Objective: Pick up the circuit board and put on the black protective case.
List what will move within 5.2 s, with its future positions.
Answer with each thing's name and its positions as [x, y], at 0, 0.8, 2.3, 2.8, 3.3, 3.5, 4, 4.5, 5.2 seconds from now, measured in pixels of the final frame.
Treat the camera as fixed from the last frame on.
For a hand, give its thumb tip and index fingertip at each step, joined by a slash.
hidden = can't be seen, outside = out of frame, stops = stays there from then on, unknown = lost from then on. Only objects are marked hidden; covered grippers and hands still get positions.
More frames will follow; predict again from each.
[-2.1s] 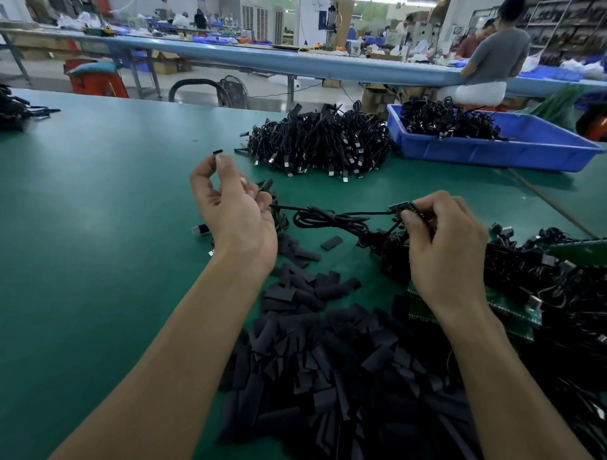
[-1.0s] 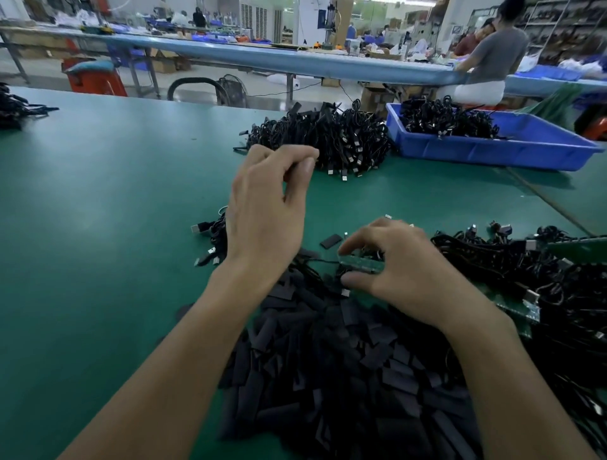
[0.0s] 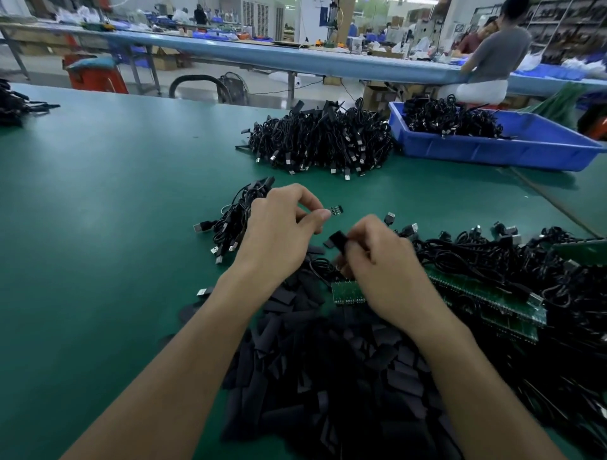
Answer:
green circuit board strip with cables: [351, 292] [351, 292] [351, 292] [351, 292] [351, 292] [351, 292] [351, 292] [351, 292] [375, 269]
black USB cable with small circuit board: [335, 211] [356, 219] [360, 245] [362, 261] [365, 254] [369, 252] [383, 258] [378, 232] [265, 188]
black protective sleeve: [340, 241] [389, 223] [386, 249] [387, 262] [385, 249] [387, 244] [400, 243] [417, 232] hidden
left hand: [328, 208]/[323, 214] [335, 217]/[344, 221] [358, 242]/[344, 257] [356, 261]/[353, 271] [359, 256]/[358, 270] [365, 255]/[367, 266] [380, 262]/[384, 273] [353, 243]/[345, 252] [269, 188]/[254, 186]
right hand: [347, 241]/[342, 247] [378, 221]/[377, 210] [370, 249]/[368, 236] [373, 263]/[372, 251] [387, 251]/[402, 235] [393, 249]/[404, 225] [393, 248]/[412, 227] [419, 233]/[441, 218] [364, 269]/[351, 264]

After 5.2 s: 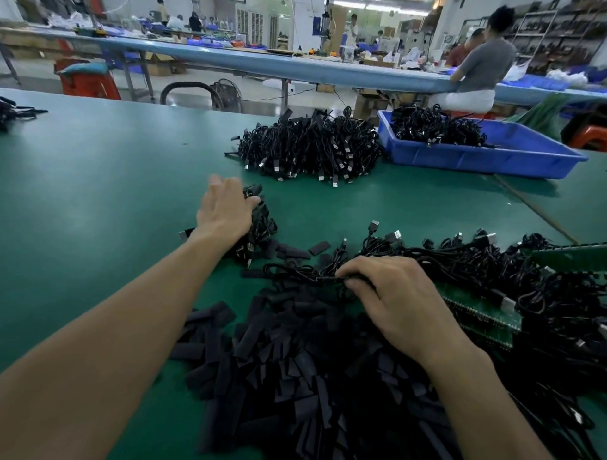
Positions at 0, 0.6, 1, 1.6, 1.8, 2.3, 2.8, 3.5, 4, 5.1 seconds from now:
green circuit board strip with cables: [355, 277] [352, 247] [353, 243] [413, 206] [401, 207] hidden hidden hidden [356, 311] [356, 311]
black USB cable with small circuit board: [299, 273] [337, 244] [342, 242] [262, 173] [244, 156] [293, 200] [308, 220] [307, 219] [319, 227] [333, 229]
left hand: [255, 196]/[240, 194] [338, 252]/[332, 254] [342, 250]/[343, 254] [258, 174]/[264, 174] [238, 157]/[246, 159] [281, 201]/[291, 190] [297, 219]/[303, 221] [294, 219]/[303, 211] [303, 225]/[313, 215] [321, 228]/[329, 222]
right hand: [345, 277]/[333, 272] [348, 250]/[349, 252] [346, 247]/[345, 255] [421, 200]/[425, 193] [407, 201]/[413, 192] [308, 291]/[301, 281] [311, 305]/[298, 297] [299, 307]/[294, 293] [360, 228]/[352, 207] [355, 227]/[351, 219]

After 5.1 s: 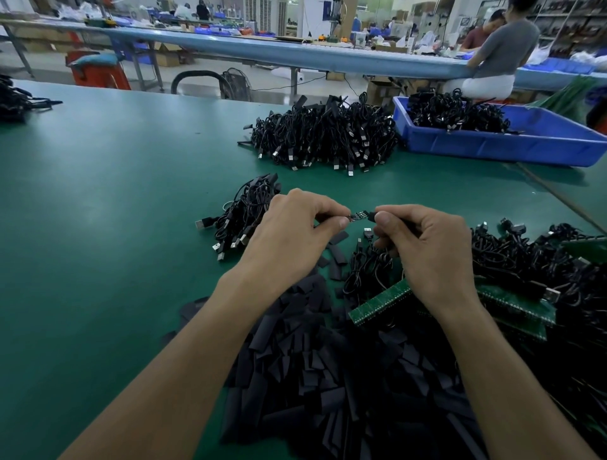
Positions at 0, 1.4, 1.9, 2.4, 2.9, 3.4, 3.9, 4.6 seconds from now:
black USB cable with small circuit board: [357, 216] [356, 233] [358, 232] [359, 232] [359, 233] [358, 238] [356, 227] [365, 210]
black protective sleeve: [387, 219] [384, 235] [386, 234] [382, 233] [383, 233] [380, 235] [374, 211] [389, 198]
left hand: [343, 215]/[351, 209] [345, 233]/[350, 229] [347, 232]/[352, 228] [355, 235]/[345, 232] [352, 231]/[347, 248] [353, 237]/[347, 251] [351, 231]/[353, 241] [371, 224]/[365, 213]
right hand: [379, 214]/[375, 206] [376, 239]/[366, 223] [376, 238]/[368, 225] [368, 234]/[362, 221] [371, 237]/[366, 220] [370, 237]/[362, 224] [375, 211]/[387, 190] [393, 197]/[407, 189]

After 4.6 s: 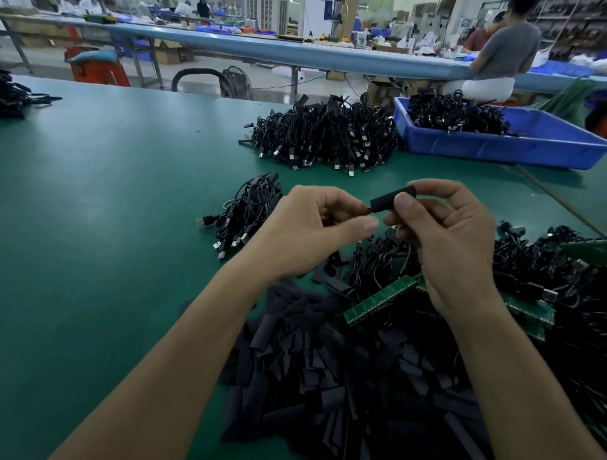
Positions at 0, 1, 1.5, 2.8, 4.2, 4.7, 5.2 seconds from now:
green circuit board strip with cables: [381, 300] [369, 274] [397, 240] [427, 194] hidden [393, 306] [393, 306]
black USB cable with small circuit board: [367, 211] [263, 184] hidden hidden hidden hidden hidden
black USB cable with small circuit board: hidden hidden [372, 236] [314, 164] [328, 231] [352, 229] [356, 223]
black protective sleeve: hidden hidden hidden hidden [329, 286] [386, 221] [390, 224]
left hand: [373, 225]/[367, 214] [265, 193]/[246, 165] [368, 229]/[363, 236] [311, 158]/[325, 162] [321, 221]/[319, 220] [344, 224]/[335, 224] [345, 221]/[339, 224]
right hand: [396, 198]/[410, 190] [357, 271]/[358, 274] [372, 241]/[367, 238] [435, 200]/[438, 178] [339, 283]/[330, 277] [389, 219]/[371, 209] [372, 226]/[375, 213]

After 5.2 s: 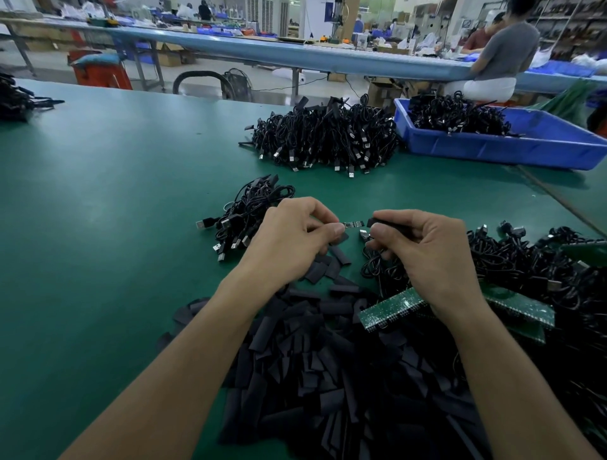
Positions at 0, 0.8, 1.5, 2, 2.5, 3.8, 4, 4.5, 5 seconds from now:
black protective sleeve: [388, 226] [387, 227] [385, 229] [384, 233] [384, 233] [376, 226] [373, 220] [369, 215] [375, 214]
left hand: [343, 222]/[337, 225] [347, 224]/[342, 229] [348, 227]/[343, 232] [345, 231]/[346, 233] [350, 235]/[350, 232] [352, 237]/[347, 227] [353, 233]/[339, 223] [349, 232]/[337, 223] [358, 238]/[343, 224]
right hand: [371, 228]/[373, 214] [370, 229]/[372, 213] [366, 230]/[370, 213] [367, 238]/[364, 214] [373, 229]/[369, 223] [370, 219]/[388, 199] [376, 211]/[386, 189] [368, 215]/[379, 183] [372, 215]/[385, 189]

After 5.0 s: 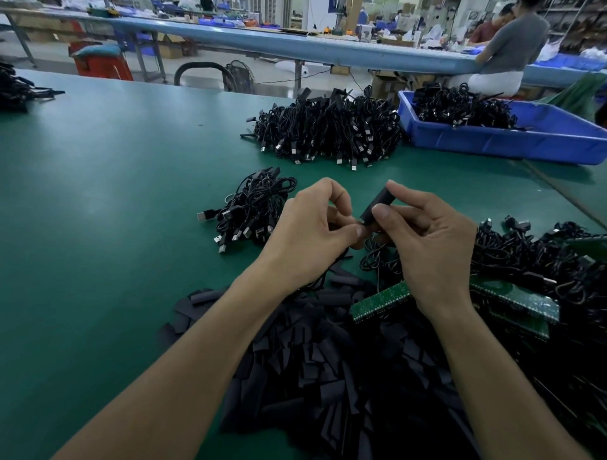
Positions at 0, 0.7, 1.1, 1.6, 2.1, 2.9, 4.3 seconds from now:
green circuit board strip with cables: [382, 301] [382, 301] [387, 299] [393, 238] [403, 236] [422, 226] [377, 324]
black USB cable with small circuit board: [360, 225] [369, 228] [298, 180] [271, 189] hidden hidden hidden
black USB cable with small circuit board: hidden hidden hidden hidden [372, 230] [363, 234] [338, 219]
black protective sleeve: [377, 206] [410, 189] [324, 131] hidden hidden hidden hidden
left hand: [361, 230]/[345, 215] [360, 252]/[359, 245] [288, 182]/[290, 194] [267, 177]/[248, 167] [374, 236]/[367, 240] [366, 224]/[373, 237] [337, 212]/[334, 211]
right hand: [374, 206]/[389, 180] [407, 191]/[428, 174] [363, 327]/[344, 274] [366, 248]/[369, 244] [377, 243]/[374, 240] [398, 234]/[390, 225] [344, 307]/[340, 272]

